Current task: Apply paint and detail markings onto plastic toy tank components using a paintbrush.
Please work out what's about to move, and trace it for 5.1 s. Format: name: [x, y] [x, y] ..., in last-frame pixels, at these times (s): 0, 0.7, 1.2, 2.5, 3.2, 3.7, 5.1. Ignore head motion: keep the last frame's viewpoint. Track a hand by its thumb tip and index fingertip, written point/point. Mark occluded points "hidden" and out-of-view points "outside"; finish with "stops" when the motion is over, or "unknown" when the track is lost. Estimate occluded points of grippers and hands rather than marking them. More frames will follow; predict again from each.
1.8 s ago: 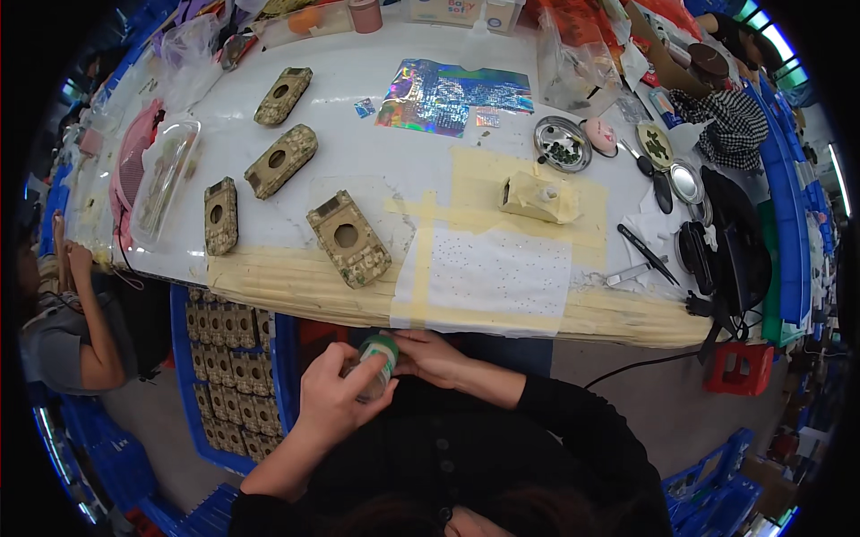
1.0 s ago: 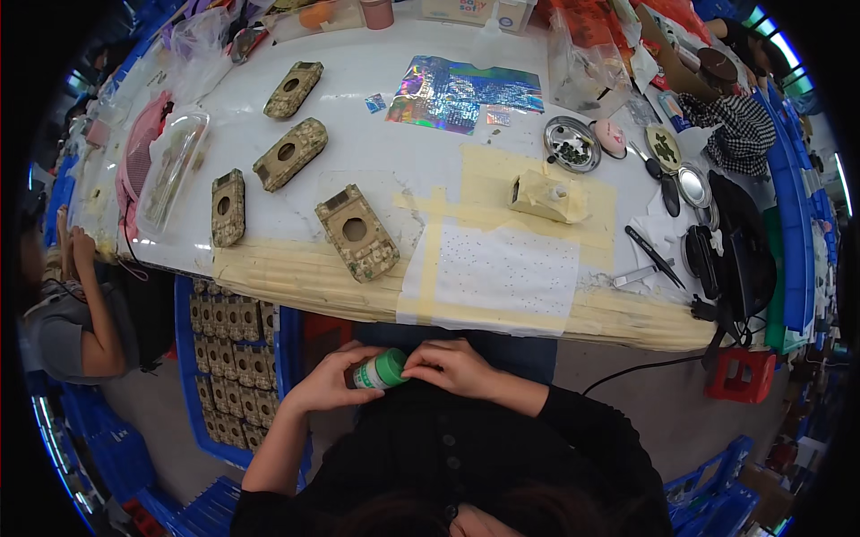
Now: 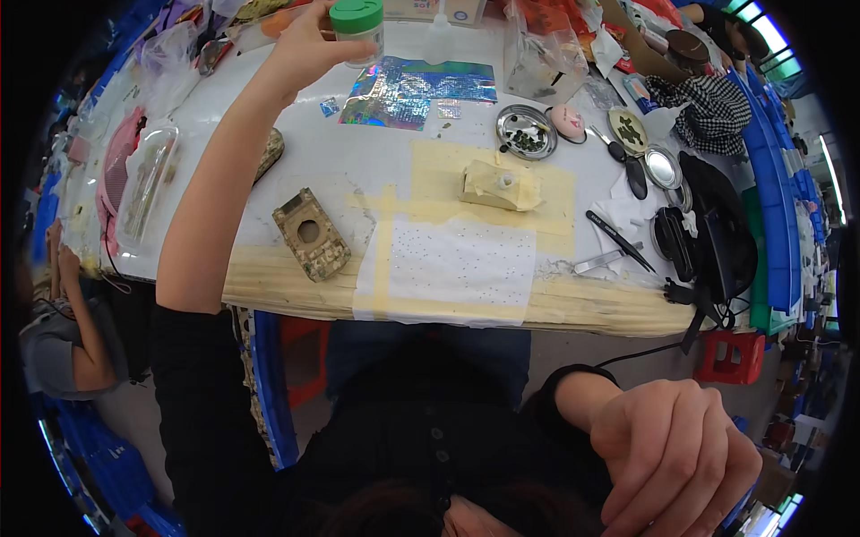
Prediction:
toothpick jar with green lid: [357, 30] [399, 20] stops
left hand: [374, 51]/[356, 7] [366, 28]/outside [204, 228]/[188, 200] [237, 210]/[208, 196] stops
right hand: outside [647, 519]/[609, 526] outside outside [520, 494]/[485, 509] outside outside

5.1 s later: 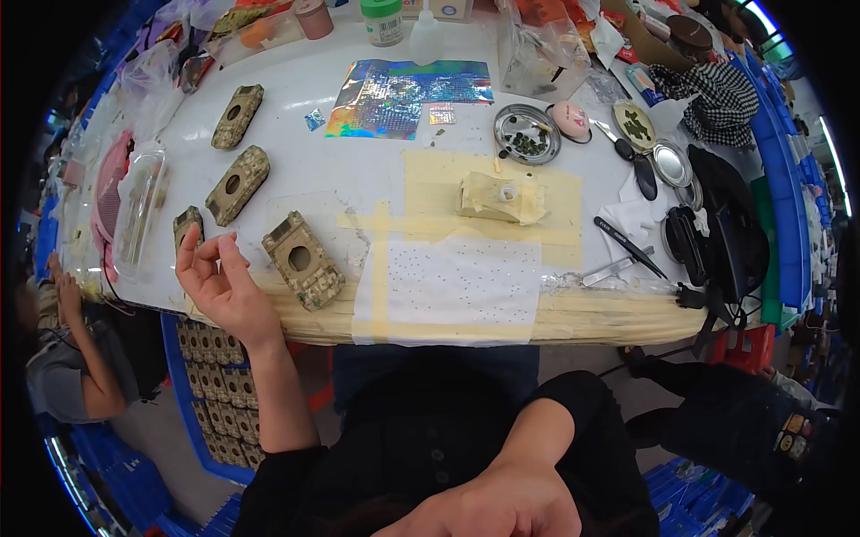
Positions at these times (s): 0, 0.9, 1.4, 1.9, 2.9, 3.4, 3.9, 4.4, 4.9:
left hand: [224, 241]/[197, 226] [226, 244]/[196, 229] [233, 355]/[224, 351] [328, 312]/[317, 295] [330, 397]/[328, 367] [334, 392]/[336, 363] [354, 337]/[345, 318] [284, 379]/[301, 376] [336, 247]/[249, 189]
right hand: outside [448, 461]/[453, 501] [337, 390]/[338, 385] [344, 297]/[340, 279] [369, 336]/[354, 307] [390, 340]/[377, 312] [402, 332]/[393, 308] [551, 389]/[537, 374] [639, 279]/[626, 255]

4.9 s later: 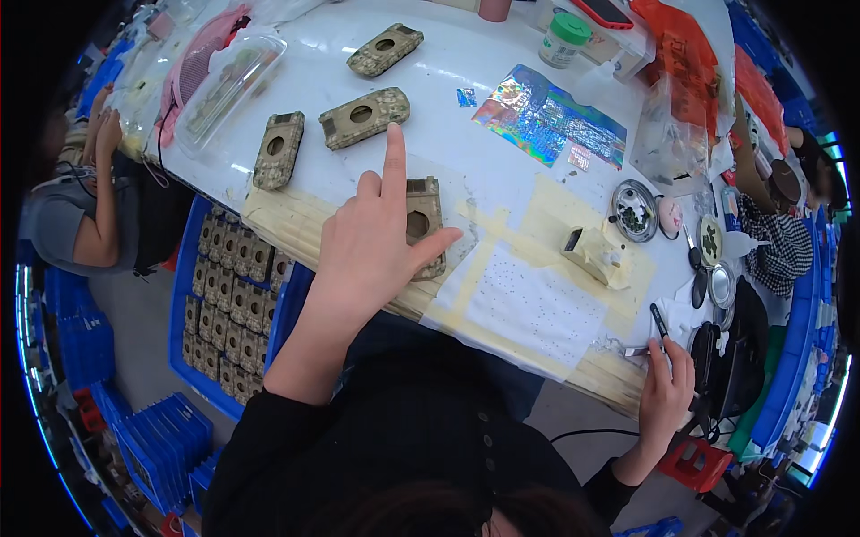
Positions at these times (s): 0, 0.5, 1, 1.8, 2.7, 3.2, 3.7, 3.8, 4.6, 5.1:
camouflage toy tank hull: [423, 226] [349, 196] [447, 195] [490, 231] [514, 245] [527, 265] [532, 265] [530, 266] [528, 266] [486, 245]
black tweezers: [662, 329] [659, 327] [710, 370] [693, 384] [641, 313] [637, 335] [634, 334] [634, 333] [631, 335] [644, 306]
short wooden applicator stick: hidden hidden hidden hidden [621, 262] [595, 288] [593, 285] [592, 284] [590, 284] [630, 257]
left hand: [445, 227]/[388, 129] [325, 176]/[375, 155] [399, 164]/[469, 157] [436, 195]/[509, 202] [477, 208]/[542, 227] [492, 222]/[555, 245] [496, 222]/[559, 246] [497, 223]/[559, 246] [493, 223]/[554, 248] [452, 211]/[518, 226]
right hand: [659, 367]/[659, 343] [668, 350]/[674, 334] [708, 366]/[712, 350] [702, 351]/[696, 349] [628, 269]/[644, 263] [615, 289]/[618, 283] [610, 285]/[610, 282] [608, 285]/[608, 284] [613, 285]/[611, 282] [641, 260]/[649, 266]

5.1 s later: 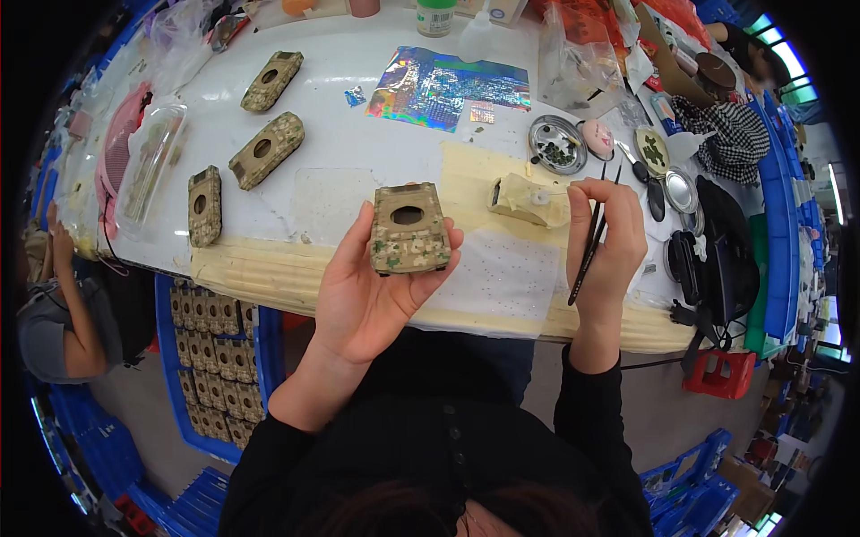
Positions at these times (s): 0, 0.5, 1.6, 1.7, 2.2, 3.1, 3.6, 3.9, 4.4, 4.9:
camouflage toy tank hull: [410, 228] [384, 229] [394, 233] [389, 232] [390, 229] [428, 236] [445, 257] stops
black tweezers: [593, 235] [611, 301] [596, 308] [598, 310] [597, 313] [631, 295] [597, 278] [592, 279] [587, 285] [584, 282]
left hand: [361, 207]/[429, 199] [340, 208]/[410, 189] [344, 206]/[423, 198] [342, 207]/[421, 197] [345, 205]/[421, 196] [374, 209]/[430, 189] [415, 232]/[442, 197] [427, 241]/[438, 196] stops
right hand: [573, 190]/[583, 192] [588, 278]/[600, 248] [559, 304]/[564, 302] [560, 307]/[565, 305] [560, 309]/[565, 309] [601, 294]/[604, 289] [509, 292]/[523, 273] [501, 299]/[518, 277] [495, 302]/[517, 282] [495, 297]/[513, 275]

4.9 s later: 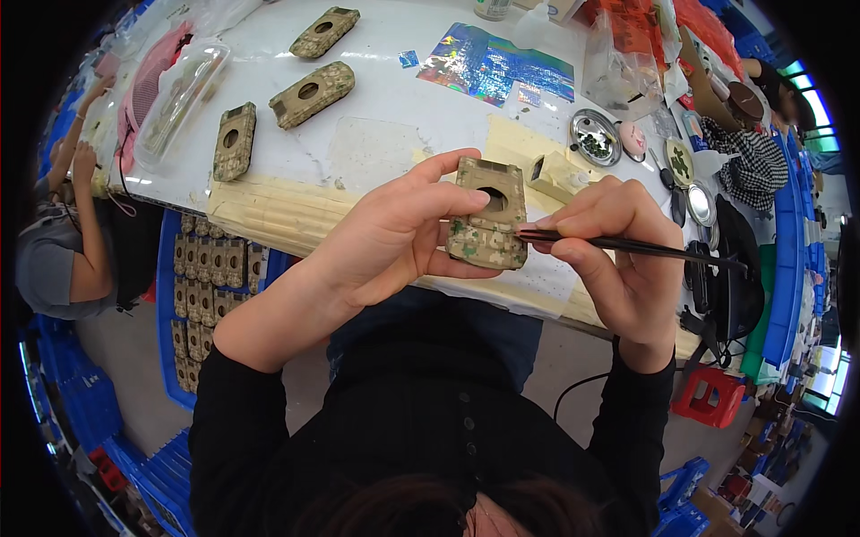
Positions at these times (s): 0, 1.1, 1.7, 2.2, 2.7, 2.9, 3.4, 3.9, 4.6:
camouflage toy tank hull: [488, 213] [487, 211] [487, 213] [487, 213] [488, 214] [489, 214] [487, 214] [485, 217] [472, 207]
black tweezers: [629, 246] [630, 242] [630, 246] [628, 247] [627, 248] [629, 248] [625, 247] [623, 247] [693, 257]
left hand: [474, 187]/[485, 159] [476, 183]/[491, 158] [474, 185]/[489, 160] [473, 187]/[488, 163] [476, 188]/[491, 162] [476, 188]/[492, 161] [475, 188]/[491, 161] [473, 191]/[489, 164] [443, 180]/[463, 153]
right hand: [543, 251]/[563, 232] [545, 246]/[565, 228] [545, 249]/[563, 230] [545, 253]/[565, 233] [544, 252]/[566, 234] [544, 251]/[565, 232] [544, 250]/[564, 234] [545, 251]/[565, 235] [663, 219]/[666, 209]

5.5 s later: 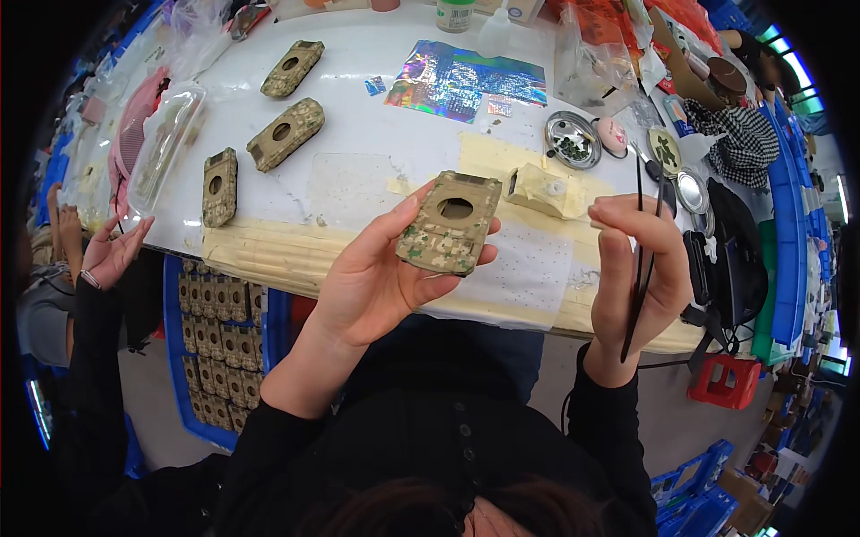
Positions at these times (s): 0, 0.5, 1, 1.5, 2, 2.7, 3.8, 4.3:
camouflage toy tank hull: [450, 223] [455, 233] [457, 233] [450, 231] [373, 191] hidden [359, 201] hidden
black tweezers: [642, 262] [582, 258] [581, 257] [636, 244] [595, 222] [531, 256] [517, 237] [517, 238]
short wooden applicator stick: [597, 226] [517, 238] [516, 236] [585, 202] [569, 187] [565, 193] hidden hidden
left hand: [405, 196]/[459, 181] [407, 204]/[467, 198] [409, 207]/[469, 202] [399, 201]/[461, 193] [325, 181]/[396, 164] unknown
right hand: [589, 219]/[602, 206] [529, 228]/[530, 226] [523, 228]/[529, 228] [602, 193]/[596, 197] [574, 190]/[587, 173] [482, 265]/[482, 250] [475, 254]/[487, 248] [475, 254]/[486, 248]

